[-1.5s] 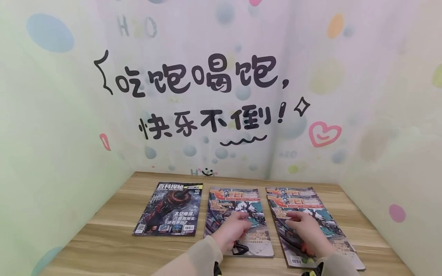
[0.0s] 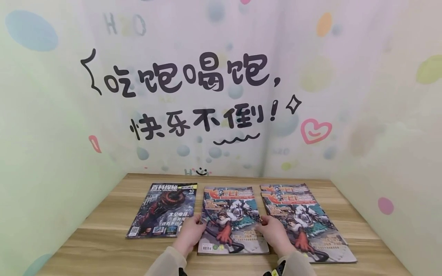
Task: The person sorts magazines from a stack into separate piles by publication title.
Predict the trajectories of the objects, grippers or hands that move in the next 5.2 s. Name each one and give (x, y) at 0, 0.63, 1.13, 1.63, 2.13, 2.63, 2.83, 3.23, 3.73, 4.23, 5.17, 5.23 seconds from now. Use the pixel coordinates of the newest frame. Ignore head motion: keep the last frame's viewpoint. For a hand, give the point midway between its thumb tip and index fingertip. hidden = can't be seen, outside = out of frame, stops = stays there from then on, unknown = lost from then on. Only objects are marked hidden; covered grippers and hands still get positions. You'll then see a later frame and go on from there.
colorful comic magazine with orange title: (231, 218) (231, 217) (232, 217) (231, 216) (231, 215) (231, 215) (231, 217) (231, 218) (231, 218) (232, 216) (256, 216) (260, 216)
left hand: (204, 219) (202, 223) (204, 218) (204, 220) (202, 220) (203, 218) (203, 217) (202, 218) (202, 219) (203, 217) (225, 216) (228, 217)
right hand: (258, 221) (258, 223) (258, 222) (258, 221) (257, 216) (258, 219) (257, 220) (258, 221) (259, 221) (260, 221) (283, 218) (286, 219)

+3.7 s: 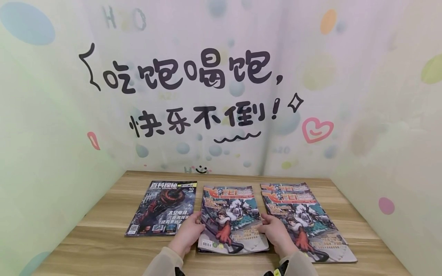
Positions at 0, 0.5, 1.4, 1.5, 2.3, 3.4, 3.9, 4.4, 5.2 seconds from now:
colorful comic magazine with orange title: (231, 217) (232, 215) (256, 216) (260, 215) (298, 225) (309, 235) stops
left hand: (202, 218) (203, 216) (225, 215) (228, 216) (266, 227) (287, 240) (287, 246) (283, 242) (251, 223)
right hand: (259, 220) (260, 220) (283, 218) (286, 218) (325, 231) (338, 239) (343, 244) (324, 228) (279, 218)

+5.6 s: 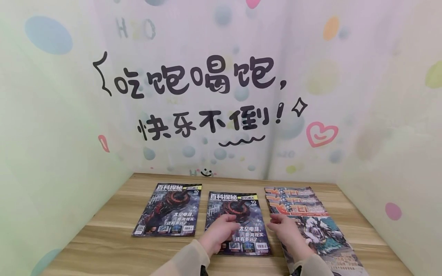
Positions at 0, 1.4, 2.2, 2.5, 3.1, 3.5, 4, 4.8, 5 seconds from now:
left hand: (237, 219) (211, 224) (206, 227) (205, 229) (207, 224) (206, 225) (207, 223) stops
right hand: (268, 219) (259, 223) (258, 224) (261, 229) (262, 229) (261, 225) stops

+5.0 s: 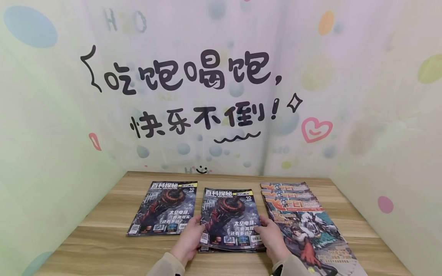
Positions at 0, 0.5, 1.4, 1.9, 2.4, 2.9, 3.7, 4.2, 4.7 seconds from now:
dark science magazine with white title: (231, 216) (231, 217) (230, 217) (228, 215) (210, 211) (193, 211) (169, 217) (163, 219) (162, 218)
left hand: (202, 219) (202, 220) (201, 220) (197, 217) (180, 215) (163, 214) (139, 219) (134, 220) (131, 224)
right hand: (257, 220) (259, 219) (259, 221) (256, 219) (239, 213) (221, 212) (197, 219) (187, 223) (182, 225)

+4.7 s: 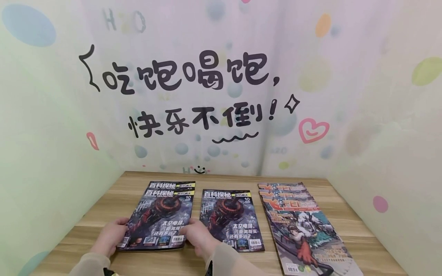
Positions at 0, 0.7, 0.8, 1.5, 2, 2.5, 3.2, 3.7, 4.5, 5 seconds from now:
left hand: (129, 224) (152, 213) (159, 213) (194, 211) (205, 212) (207, 217) (205, 217) (202, 217) stops
right hand: (180, 224) (193, 224) (197, 222) (232, 212) (246, 213) (250, 215) (249, 219) (249, 218) (250, 217) (254, 216)

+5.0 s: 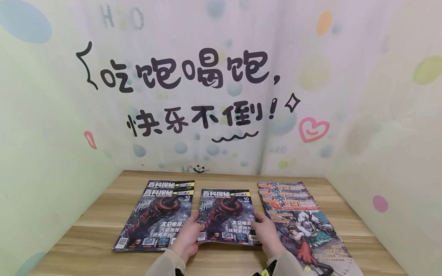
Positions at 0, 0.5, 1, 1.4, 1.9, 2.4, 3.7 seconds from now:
dark science magazine with white title: (227, 215) (226, 216) (228, 216) (228, 216) (228, 216) (228, 217) (215, 214)
left hand: (201, 218) (201, 217) (201, 216) (202, 217) (200, 219) (200, 219) (185, 215)
right hand: (254, 216) (255, 218) (255, 219) (256, 218) (257, 218) (257, 220) (243, 216)

